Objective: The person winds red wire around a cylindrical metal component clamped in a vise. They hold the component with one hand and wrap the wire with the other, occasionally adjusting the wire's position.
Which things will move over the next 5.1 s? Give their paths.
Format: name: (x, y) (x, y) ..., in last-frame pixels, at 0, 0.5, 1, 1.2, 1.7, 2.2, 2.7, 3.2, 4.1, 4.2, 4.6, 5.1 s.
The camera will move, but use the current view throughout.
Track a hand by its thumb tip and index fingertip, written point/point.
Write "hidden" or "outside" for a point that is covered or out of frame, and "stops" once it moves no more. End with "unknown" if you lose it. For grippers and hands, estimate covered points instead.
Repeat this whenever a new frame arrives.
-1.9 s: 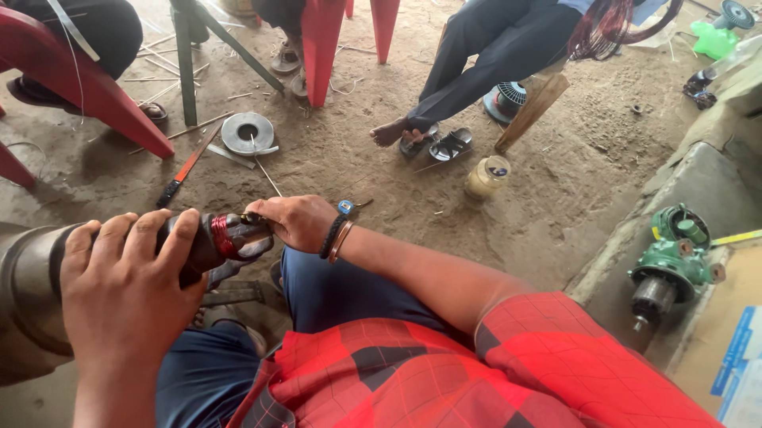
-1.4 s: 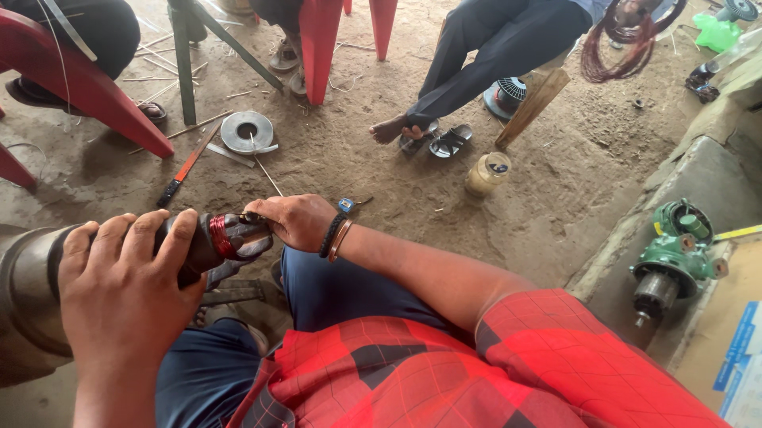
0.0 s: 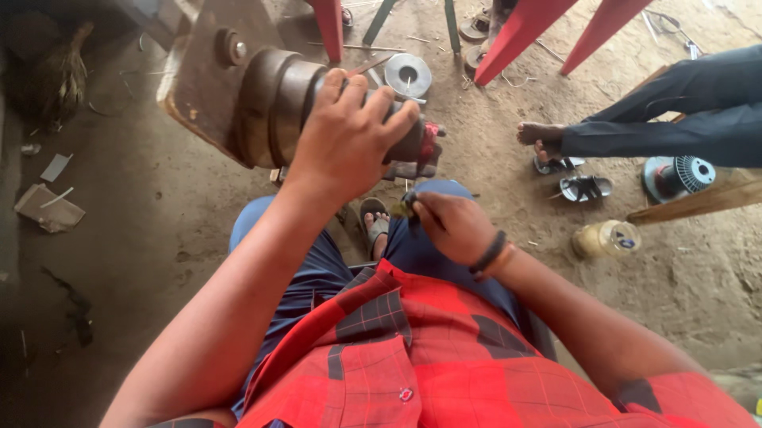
red winding wire: (429, 141) (438, 147) (430, 125) (442, 139) (441, 136) (445, 128) (449, 149) (443, 131) (459, 141) (454, 135) (442, 150) (438, 133)
small yellow and dark cloth pad: (407, 207) (419, 177) (437, 135) (443, 121) (459, 89) (415, 215) (434, 186) (456, 134) (406, 181) (402, 185) (455, 79) (415, 183)
left hand: (386, 149)/(411, 103) (392, 168)/(414, 105) (392, 146)/(414, 103) (388, 140)/(414, 102) (393, 136)/(420, 100) (399, 115)/(424, 89) (393, 171)/(414, 104) (395, 140)/(396, 94) (398, 148)/(403, 92) (392, 124)/(404, 88) (396, 162)/(420, 105) (392, 141)/(409, 90)
right hand: (416, 208)/(414, 209) (457, 137)/(459, 140) (477, 140)/(479, 144) (449, 128)/(445, 125) (485, 89)/(482, 88) (433, 214)/(436, 211) (438, 189)/(433, 186) (500, 132)/(497, 140) (425, 146)/(418, 132) (413, 183)/(407, 178) (491, 75)/(477, 73) (447, 180)/(446, 178)

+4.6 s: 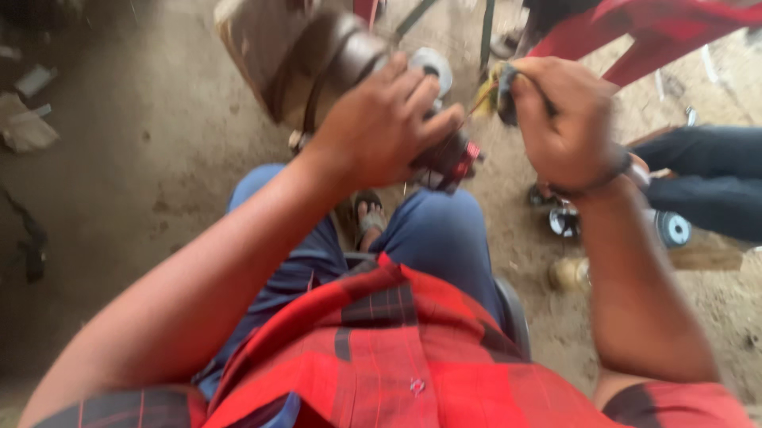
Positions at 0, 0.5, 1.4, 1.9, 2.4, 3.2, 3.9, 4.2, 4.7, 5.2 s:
red winding wire: (467, 159) (466, 142) (454, 155) (454, 150) (453, 148) (454, 154) stops
small yellow and dark cloth pad: (498, 93) (431, 186) hidden hidden hidden hidden hidden hidden hidden hidden
left hand: (418, 161)/(457, 110) (417, 139)/(448, 93) (417, 162)/(465, 121) (414, 160)/(460, 115) (417, 156)/(462, 112) (427, 163)/(465, 119) (418, 170)/(458, 122) (409, 171)/(458, 127) (428, 152)/(462, 126) (432, 152)/(463, 127)
right hand: (534, 97)/(521, 92) (464, 190)/(462, 188) (454, 144)/(447, 123) (452, 141)/(446, 118) (448, 139)/(444, 118) (447, 143)/(446, 122) (443, 143)/(442, 120) (440, 148)/(440, 127) (447, 148)/(444, 128) (446, 150)/(446, 129)

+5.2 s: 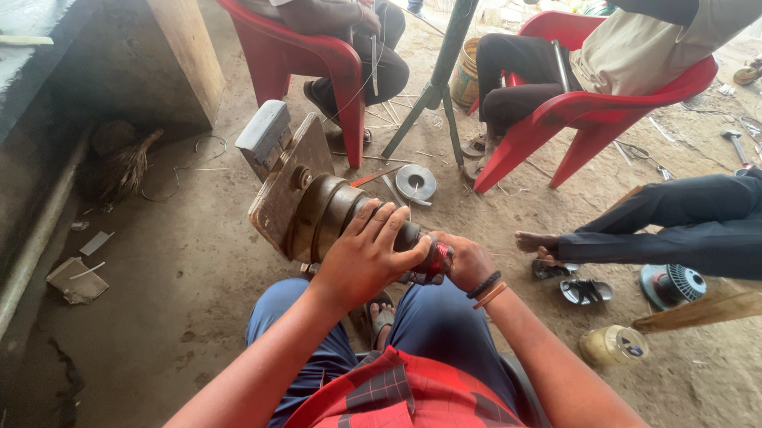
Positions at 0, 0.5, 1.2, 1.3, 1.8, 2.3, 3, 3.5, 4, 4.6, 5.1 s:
left hand: (409, 259)/(427, 237) (411, 266)/(429, 237) (420, 285)/(442, 241) (425, 280)/(443, 240) (429, 279)/(441, 241) (432, 279)/(441, 239) (428, 273)/(438, 237) stops
right hand: (430, 252)/(427, 235) (438, 255)/(432, 236) (441, 254)/(436, 238) (441, 256)/(437, 239) (441, 255)/(438, 238) (441, 255)/(435, 238) (438, 255)/(433, 238) (437, 256)/(431, 238) (436, 256)/(431, 237) (437, 259)/(433, 241) (433, 267)/(430, 250)

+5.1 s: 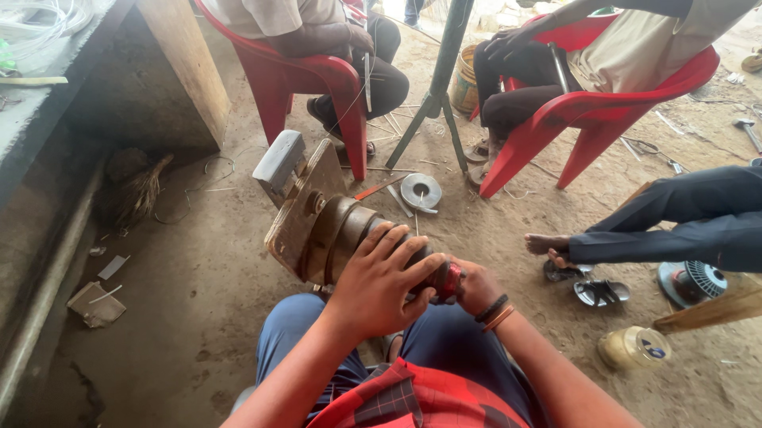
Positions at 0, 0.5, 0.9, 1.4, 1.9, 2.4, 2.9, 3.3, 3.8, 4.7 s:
right hand: (440, 280)/(436, 263) (437, 294)/(440, 280) (439, 292)/(439, 280) (440, 294)/(439, 280) (440, 293)/(437, 279) (439, 296)/(437, 280) (440, 294)/(438, 280) stops

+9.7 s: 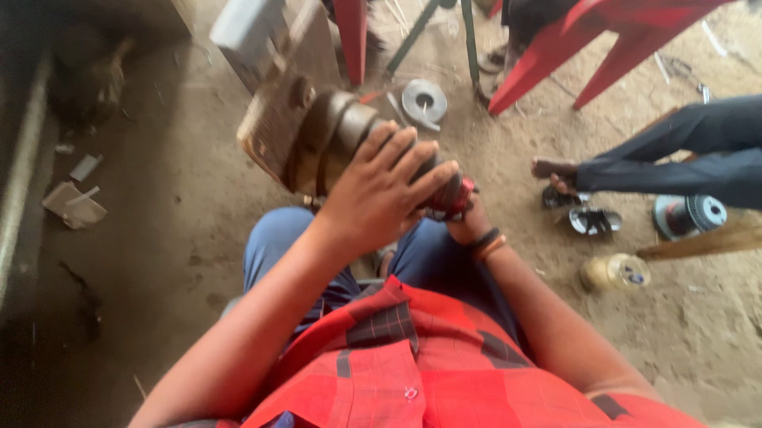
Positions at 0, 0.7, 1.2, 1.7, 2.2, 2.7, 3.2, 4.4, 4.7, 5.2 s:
red winding wire: (462, 196) (464, 189) (460, 183) (466, 182) (473, 161) (458, 163) (465, 168) (436, 159) (447, 174) (452, 175)
small yellow and dark cloth pad: hidden hidden (411, 264) (420, 232) (426, 208) (410, 250) (419, 213) (405, 210) (432, 165) (475, 93)
left hand: (422, 210)/(452, 164) (421, 180)/(446, 147) (418, 171)/(427, 136) (398, 193)/(435, 142) (412, 175)/(434, 122) (410, 168)/(434, 116) (401, 186)/(428, 132) (398, 177)/(420, 121) (397, 178)/(421, 126) (410, 186)/(430, 131)
right hand: (437, 203)/(429, 192) (435, 203)/(426, 186) (431, 264)/(427, 264) (451, 166)/(446, 154) (436, 205)/(436, 206) (423, 248)/(422, 248) (432, 213)/(425, 205) (441, 213)/(446, 214) (433, 183)/(423, 168) (508, 96)/(501, 107)

